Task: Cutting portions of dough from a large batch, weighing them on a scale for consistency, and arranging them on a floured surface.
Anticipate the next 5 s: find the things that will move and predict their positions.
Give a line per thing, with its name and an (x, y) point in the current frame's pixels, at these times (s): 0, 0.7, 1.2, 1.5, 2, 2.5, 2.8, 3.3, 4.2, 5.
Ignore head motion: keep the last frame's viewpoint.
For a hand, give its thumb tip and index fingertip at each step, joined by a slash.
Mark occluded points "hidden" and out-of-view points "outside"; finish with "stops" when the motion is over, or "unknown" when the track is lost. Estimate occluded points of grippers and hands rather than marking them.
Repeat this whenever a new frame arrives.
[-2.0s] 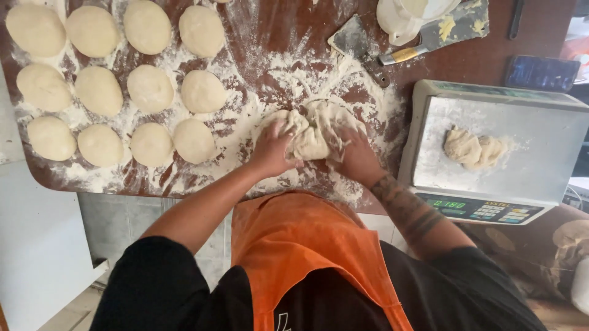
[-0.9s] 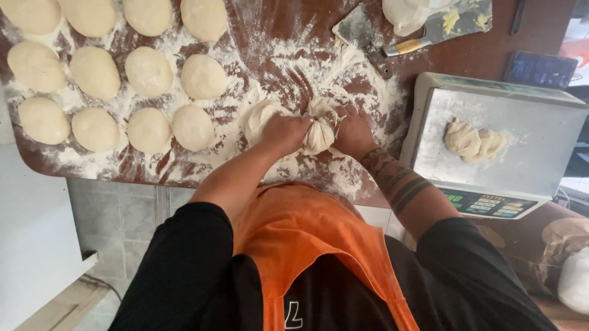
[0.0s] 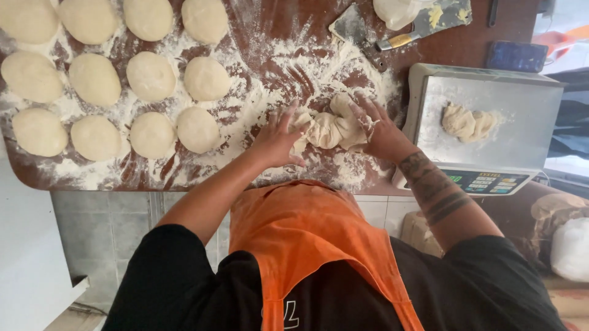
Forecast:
dough-smeared cleaver: (440, 17) (440, 17) (440, 17) (440, 17) (444, 8) (486, 13) (457, 90) (315, 166) (277, 119) (371, 171)
cut dough portion: hidden hidden hidden hidden hidden hidden hidden hidden (267, 136) (263, 116)
left hand: (304, 163)/(304, 127) (282, 145)/(285, 118) (279, 152)/(274, 119) (279, 151)/(265, 124) (278, 149)/(265, 128) (283, 144)/(267, 118) (286, 159)/(279, 117) (276, 155)/(271, 123) (256, 151)/(252, 134) (284, 143)/(281, 112)
right hand: (354, 149)/(356, 115) (333, 189)/(335, 179) (369, 115)/(368, 106) (394, 59)/(401, 57) (396, 29)/(400, 39) (468, 43)/(485, 48) (408, 141)/(409, 143) (317, 206)/(324, 201) (285, 153)/(293, 146) (377, 205)/(386, 175)

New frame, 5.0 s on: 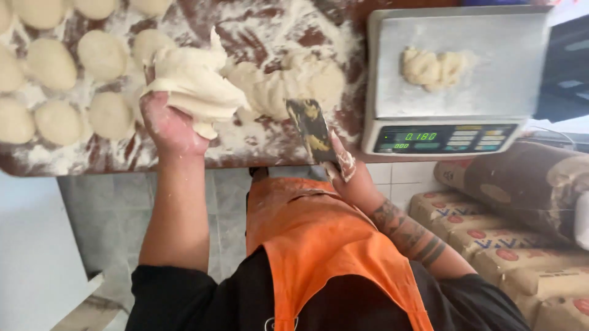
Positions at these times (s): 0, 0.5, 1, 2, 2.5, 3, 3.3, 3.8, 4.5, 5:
dough-smeared cleaver: (311, 131) (529, 158) (528, 154) (454, 88) (434, 67) (426, 63) (465, 43) (467, 93) (502, 98) (449, 68)
cut dough portion: (195, 85) (423, 62) (416, 75) (416, 75) (441, 72) (450, 60) (450, 60) (450, 60) (450, 60) (424, 62)
small round dough lump: hidden hidden hidden hidden hidden (388, 114) (293, 98) (273, 36) (333, 121) (332, 121)
left hand: (166, 90)/(169, 60) (457, 102)/(453, 52) (346, 108)/(350, 92) (300, 139)/(296, 130) (406, 102)/(404, 59) (394, 118)/(396, 100) (299, 86)/(302, 76) (290, 22)/(275, 2) (334, 117)/(327, 103) (405, 73)/(408, 45)
right hand: (326, 169)/(332, 136) (498, 198)/(539, 171) (490, 189)/(540, 166) (442, 129)/(452, 125) (433, 113)/(446, 71) (427, 105)/(430, 99) (454, 100)/(484, 64) (467, 142)/(493, 114) (485, 141)/(525, 114) (440, 117)/(465, 76)

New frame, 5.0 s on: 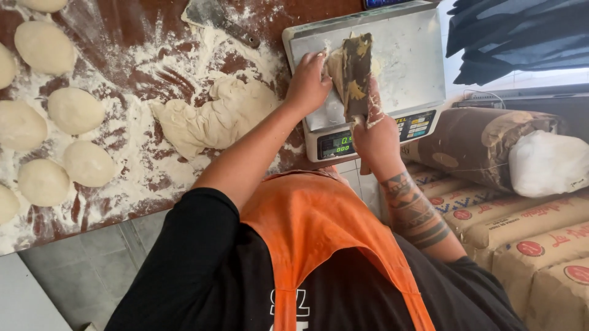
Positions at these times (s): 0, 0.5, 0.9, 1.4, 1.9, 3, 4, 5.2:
dough-smeared cleaver: (357, 76) (338, 73) (372, 60) (450, 92) (443, 117) (344, 91) (433, 74) (443, 109)
cut dough portion: (338, 70) (354, 71) stops
small dough scrap: hidden (326, 71) (236, 115) (252, 128) (275, 151) (280, 162) stops
left hand: (327, 79)/(324, 51) (325, 79)/(324, 67) (224, 108)/(236, 99) (268, 135)/(254, 125) (288, 165)/(279, 150) (301, 136)/(296, 126) (319, 110)/(312, 90) (294, 132)/(275, 114)
right hand: (362, 121)/(375, 79) (344, 118)/(355, 79) (372, 117)/(392, 84) (417, 140)/(447, 114) (423, 161)/(459, 138) (369, 124)/(362, 97) (427, 126)/(443, 88) (433, 145)/(462, 119)

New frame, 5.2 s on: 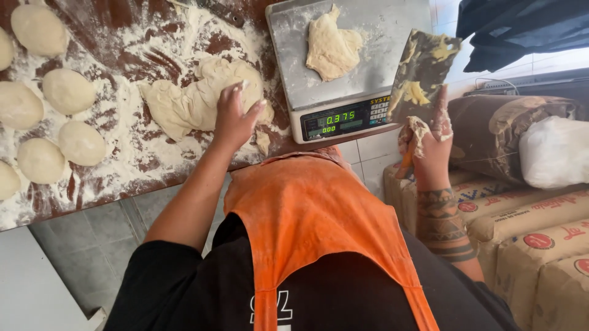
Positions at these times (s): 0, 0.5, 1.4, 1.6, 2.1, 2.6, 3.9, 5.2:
large dough mass: (201, 97) (201, 97) (201, 97) (201, 97) (204, 100) (214, 95) stops
dough-smeared cleaver: (421, 78) (339, 56) (247, 75) (244, 81) (207, 114) (187, 113) (365, 111) (344, 88)
cut dough portion: (332, 46) (317, 48) (132, 14) (136, 15) (147, 29) stops
cut dough portion: hidden hidden hidden hidden hidden (186, 115) (281, 69) (323, 49)
left hand: (265, 104)/(247, 87) (315, 51)/(299, 33) outside (101, 1)/outside (178, 138)/(162, 96) (180, 133)/(159, 114) (258, 53)/(268, 39) (230, 152)/(224, 142)
right hand: (412, 118)/(441, 88) (345, 85)/(354, 54) (258, 122)/(271, 74) (256, 129)/(266, 82) (215, 144)/(218, 119) (211, 148)/(220, 149) (365, 156)/(386, 117) (337, 137)/(364, 106)

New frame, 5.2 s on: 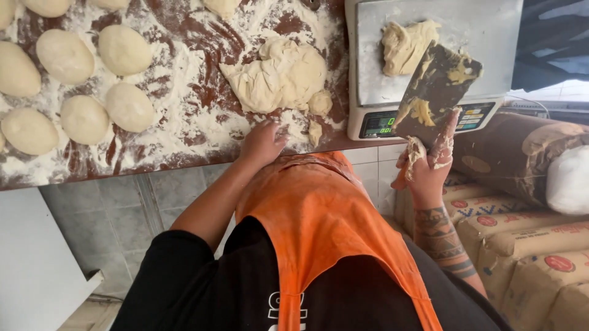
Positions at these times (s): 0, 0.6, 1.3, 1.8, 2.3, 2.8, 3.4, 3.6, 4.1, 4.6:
dough-smeared cleaver: (436, 92) (425, 79) (392, 47) (448, 59) (481, 81) (499, 98) (486, 91) (476, 97) (351, 142) (319, 138)
small dough scrap: (315, 132) (315, 132) (315, 132) (315, 132) (315, 132) (315, 132) (315, 132) (315, 132) (309, 131) (294, 136)
left hand: (285, 137)/(278, 125) (331, 101)/(327, 92) (385, 80)/(365, 56) (273, 96)/(261, 69) (302, 85)/(286, 67) (303, 92)/(291, 60) (319, 107)/(317, 101) (307, 131)/(300, 122) (303, 142)/(294, 135) (293, 146)/(290, 139)
right hand: (416, 140)/(455, 113) (429, 122)/(445, 92) (410, 80)/(406, 48) (443, 110)/(460, 65) (469, 128)/(505, 92) (477, 142)/(518, 113) (479, 134)/(503, 105) (470, 126)/(473, 115) (375, 160)/(364, 136) (345, 156)/(337, 140)

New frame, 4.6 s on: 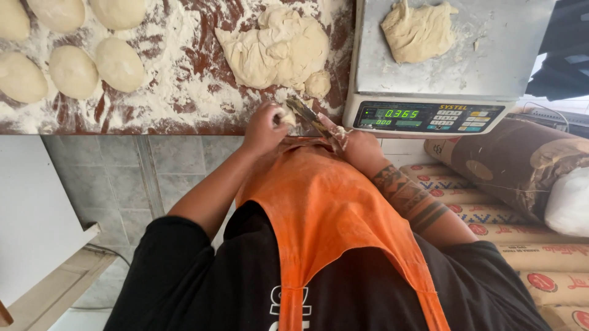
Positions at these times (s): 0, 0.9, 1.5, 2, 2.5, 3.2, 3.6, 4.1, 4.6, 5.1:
dough-smeared cleaver: (311, 121) (498, 122) (504, 109) (509, 116) (497, 131) (517, 138) (521, 147) (506, 151) (451, 123) (388, 144)
cut dough portion: (419, 32) (419, 32) (419, 32) (419, 32) (419, 32) (428, 31) (421, 33) (439, 14) outside outside
small dough scrap: (286, 117) (294, 109) (299, 104) stops
left hand: (284, 127)/(282, 119) (398, 45)/(391, 34) outside outside outside (424, 57)/(426, 31) (411, 52)/(407, 45) (455, 16)/outside outside outside
right hand: (336, 144)/(329, 127) (475, 164)/(516, 138) (478, 152)/(524, 126) (481, 161)/(524, 139) (472, 167)/(512, 150) (488, 174)/(527, 157) (494, 182)/(532, 167) (488, 187)/(519, 166) (437, 166)/(472, 142) (371, 186)/(403, 166)

